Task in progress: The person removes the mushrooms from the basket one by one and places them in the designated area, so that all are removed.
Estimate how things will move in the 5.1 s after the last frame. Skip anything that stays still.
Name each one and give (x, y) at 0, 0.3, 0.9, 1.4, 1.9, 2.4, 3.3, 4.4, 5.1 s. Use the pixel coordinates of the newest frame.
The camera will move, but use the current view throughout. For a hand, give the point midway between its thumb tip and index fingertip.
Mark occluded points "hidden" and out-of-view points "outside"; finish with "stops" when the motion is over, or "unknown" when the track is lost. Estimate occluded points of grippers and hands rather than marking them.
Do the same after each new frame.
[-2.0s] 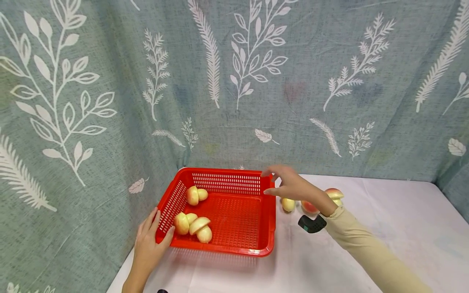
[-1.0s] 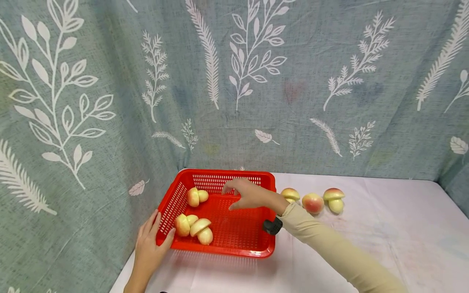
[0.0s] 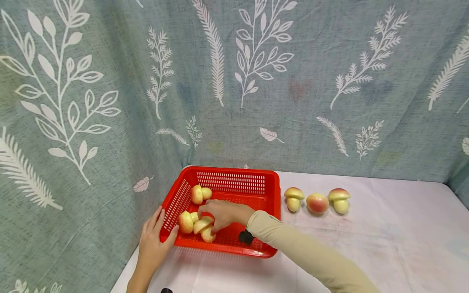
yellow toy mushroom with reddish cap: (204, 228) (202, 230) (204, 230) (209, 216) (218, 206) (226, 201) (242, 197) (271, 191) (284, 190)
right hand: (198, 226) (195, 230) (197, 232) (200, 219) (209, 207) (216, 203) (232, 198) (261, 191) (274, 190)

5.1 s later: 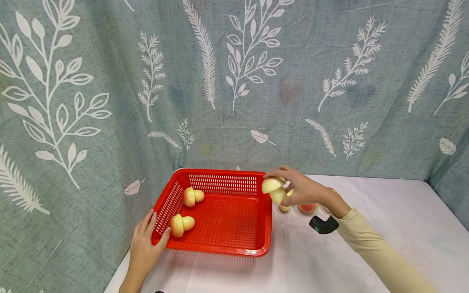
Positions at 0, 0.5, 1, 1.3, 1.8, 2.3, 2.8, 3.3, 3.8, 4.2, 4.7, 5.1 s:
yellow toy mushroom with reddish cap: (275, 190) (286, 188) (296, 189) (302, 189) (314, 192) (325, 193) (333, 195) (340, 197) (348, 198) (352, 199) (356, 201) (355, 201)
right hand: (265, 190) (275, 189) (285, 190) (291, 190) (302, 192) (312, 194) (320, 195) (327, 197) (334, 199) (339, 199) stops

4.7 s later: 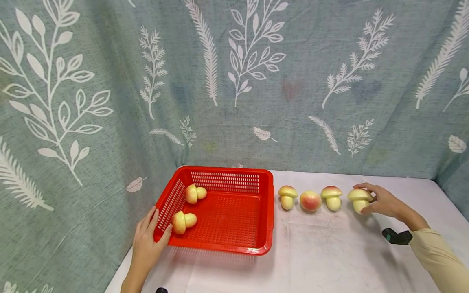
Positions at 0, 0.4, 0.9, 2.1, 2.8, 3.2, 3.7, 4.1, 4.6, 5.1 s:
right hand: (346, 199) (346, 199) (344, 199) (320, 182) (275, 181) (250, 181) (228, 183) (215, 189) (198, 191) (184, 198)

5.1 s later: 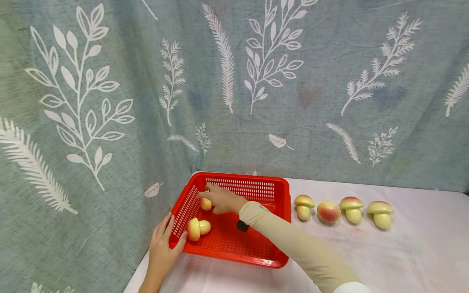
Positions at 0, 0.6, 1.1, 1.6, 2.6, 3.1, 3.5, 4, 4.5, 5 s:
yellow toy mushroom with reddish cap: (207, 203) (205, 203) (209, 204) (212, 196) (241, 187) (256, 188) (266, 189) (284, 192) (300, 196) (309, 205)
right hand: (199, 203) (198, 205) (201, 205) (204, 199) (228, 188) (242, 187) (252, 188) (268, 190) (284, 194) (294, 203)

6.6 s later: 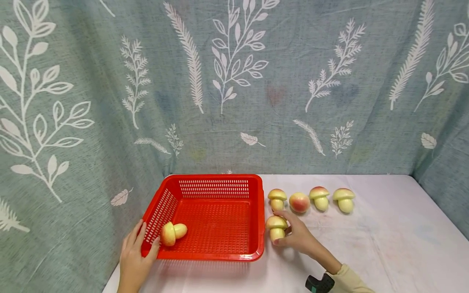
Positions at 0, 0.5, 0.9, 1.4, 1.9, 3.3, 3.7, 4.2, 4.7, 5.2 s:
yellow toy mushroom with reddish cap: (276, 229) (276, 232) (275, 235) (270, 236) stops
yellow toy mushroom with reddish cap: (173, 233) (173, 233) (173, 233) (173, 233) (173, 233) (173, 233) (168, 240) (172, 236) (180, 220) (202, 205)
right hand: (264, 226) (264, 230) (266, 229) (255, 206) (218, 205) (166, 229) (159, 239) (161, 235) (171, 223) (191, 208)

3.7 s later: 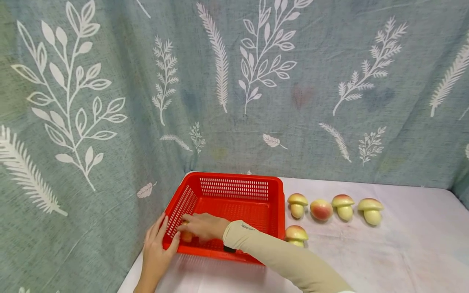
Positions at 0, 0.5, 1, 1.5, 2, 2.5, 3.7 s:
yellow toy mushroom with reddish cap: (188, 235) (191, 231) (200, 217) (222, 204) (240, 198) (257, 197) hidden
right hand: (179, 234) (181, 230) (192, 219) (212, 206) (228, 199) (245, 198) unknown

